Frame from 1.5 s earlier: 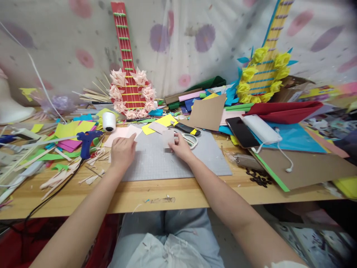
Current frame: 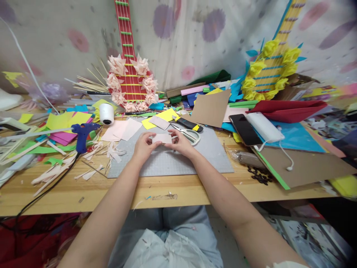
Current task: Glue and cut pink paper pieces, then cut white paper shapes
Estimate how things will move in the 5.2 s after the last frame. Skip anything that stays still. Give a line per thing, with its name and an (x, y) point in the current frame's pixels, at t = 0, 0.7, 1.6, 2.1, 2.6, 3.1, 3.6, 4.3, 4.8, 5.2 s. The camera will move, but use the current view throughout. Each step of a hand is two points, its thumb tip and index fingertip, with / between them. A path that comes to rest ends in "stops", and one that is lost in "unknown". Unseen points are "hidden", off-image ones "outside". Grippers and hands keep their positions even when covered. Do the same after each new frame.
small pale pink paper card: (162, 138) (161, 137) (161, 137) (161, 137) (161, 137) (164, 134) (155, 135) (157, 134) (157, 134) (152, 136)
blue hot glue gun: (83, 133) (83, 133) (73, 128) (126, 119) (184, 125) (190, 128) (180, 134) (180, 131) (179, 131) (183, 130)
left hand: (161, 141)/(157, 135) (151, 136)/(151, 133) (81, 136)/(73, 135) (133, 127)/(117, 118) (170, 141)/(171, 126) (159, 139)/(158, 140) (151, 139)/(150, 140) (156, 134)/(156, 134) (156, 133)/(155, 134) (116, 136)/(114, 138)
right hand: (165, 146)/(168, 132) (169, 137)/(170, 129) (169, 139)/(168, 137) (164, 138)/(162, 135) (180, 125)/(176, 125) (181, 129)/(182, 133) (174, 138)/(178, 142) (174, 135)/(174, 140) (173, 134)/(174, 140) (175, 132)/(176, 137)

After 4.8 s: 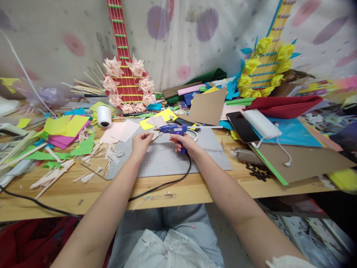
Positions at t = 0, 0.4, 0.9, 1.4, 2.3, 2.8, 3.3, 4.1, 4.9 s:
small pale pink paper card: (155, 135) (150, 137) (150, 137) (150, 135) (141, 134) stops
blue hot glue gun: (176, 131) (180, 130) (180, 130) (180, 129) (167, 136) stops
left hand: (154, 134)/(153, 134) (114, 138)/(112, 140) (136, 138)/(133, 136) (150, 138)/(146, 132) (141, 132)/(141, 129) stops
right hand: (170, 134)/(171, 140) (172, 132)/(173, 137) (172, 133)/(173, 137) (172, 133)/(173, 136) (161, 141)/(164, 144) (160, 143)/(165, 147) (160, 142)/(165, 146) (159, 145)/(165, 148) (159, 143)/(164, 145)

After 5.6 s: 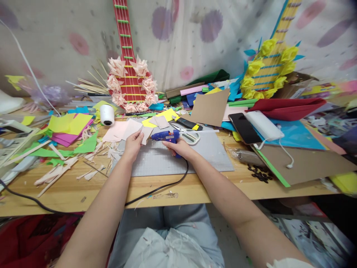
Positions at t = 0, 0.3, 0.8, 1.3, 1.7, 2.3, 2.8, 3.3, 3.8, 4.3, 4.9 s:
blue hot glue gun: (168, 137) (169, 134) (171, 133) (172, 132) (170, 134) (168, 139) (167, 140) (179, 128) (175, 132) stops
left hand: (146, 133)/(146, 129) (146, 133)/(146, 130) (146, 133)/(146, 130) (146, 133)/(146, 131) (145, 133)/(146, 130) (146, 132)/(146, 130) (145, 132)/(145, 129) (143, 133)/(138, 131) (144, 133)/(138, 131) (150, 137)/(148, 131) (145, 136)/(144, 129)
right hand: (162, 141)/(167, 145) (163, 139)/(168, 143) (165, 137)/(169, 143) (166, 136)/(169, 140) (164, 139)/(168, 143) (162, 144)/(166, 148) (162, 147)/(168, 150) (174, 130)/(177, 133) (170, 136)/(174, 138) (158, 146)/(166, 140) (150, 124)/(153, 125)

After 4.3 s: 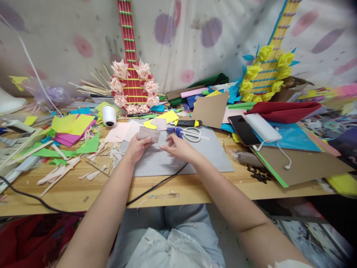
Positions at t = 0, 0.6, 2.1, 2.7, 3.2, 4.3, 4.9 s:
left hand: (152, 138)/(150, 132) (147, 137)/(146, 130) (148, 143)/(147, 134) (150, 144)/(148, 135) (150, 144)/(148, 135) (141, 132)/(138, 137) (142, 131)/(140, 136)
right hand: (160, 147)/(167, 142) (152, 125)/(155, 126) (148, 127)/(153, 126) (144, 129)/(150, 126) (143, 129)/(148, 128) (154, 142)/(155, 135) (156, 141)/(156, 138)

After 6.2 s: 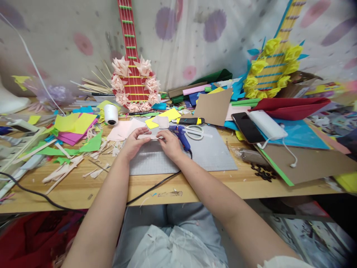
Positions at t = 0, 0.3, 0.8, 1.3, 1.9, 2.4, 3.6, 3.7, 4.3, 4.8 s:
left hand: (150, 139)/(148, 129) (150, 138)/(149, 131) (148, 138)/(147, 132) (144, 142)/(145, 132) (147, 143)/(149, 134) (154, 143)/(152, 135) stops
right hand: (160, 140)/(156, 139) (160, 142)/(154, 137) (154, 140)/(156, 137) (157, 141)/(155, 137) (151, 145)/(154, 135) (153, 141)/(156, 136) stops

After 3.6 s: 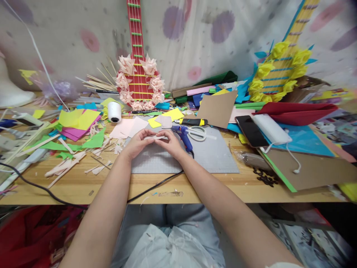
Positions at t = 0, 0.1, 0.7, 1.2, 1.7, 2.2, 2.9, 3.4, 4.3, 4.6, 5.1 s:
small pale pink paper card: (157, 138) (157, 138) (155, 139) (155, 139) (155, 139) (154, 140) (147, 132) (144, 130) (149, 132) stops
blue hot glue gun: (183, 134) (183, 134) (183, 134) (183, 134) (183, 134) (183, 134) (183, 134) (183, 133) (171, 138) stops
left hand: (155, 139)/(155, 134) (155, 139)/(155, 134) (156, 142)/(155, 135) (155, 141)/(155, 135) (155, 141)/(155, 135) (154, 140)/(155, 135) (145, 131)/(143, 130) (142, 130)/(140, 128) (146, 132)/(144, 130) stops
right hand: (156, 141)/(157, 137) (156, 140)/(157, 138) (155, 142)/(157, 139) (156, 141)/(158, 139) (157, 140)/(159, 139) (157, 140)/(159, 139) (160, 146)/(156, 140) (177, 141)/(182, 138) (167, 143)/(166, 141) stops

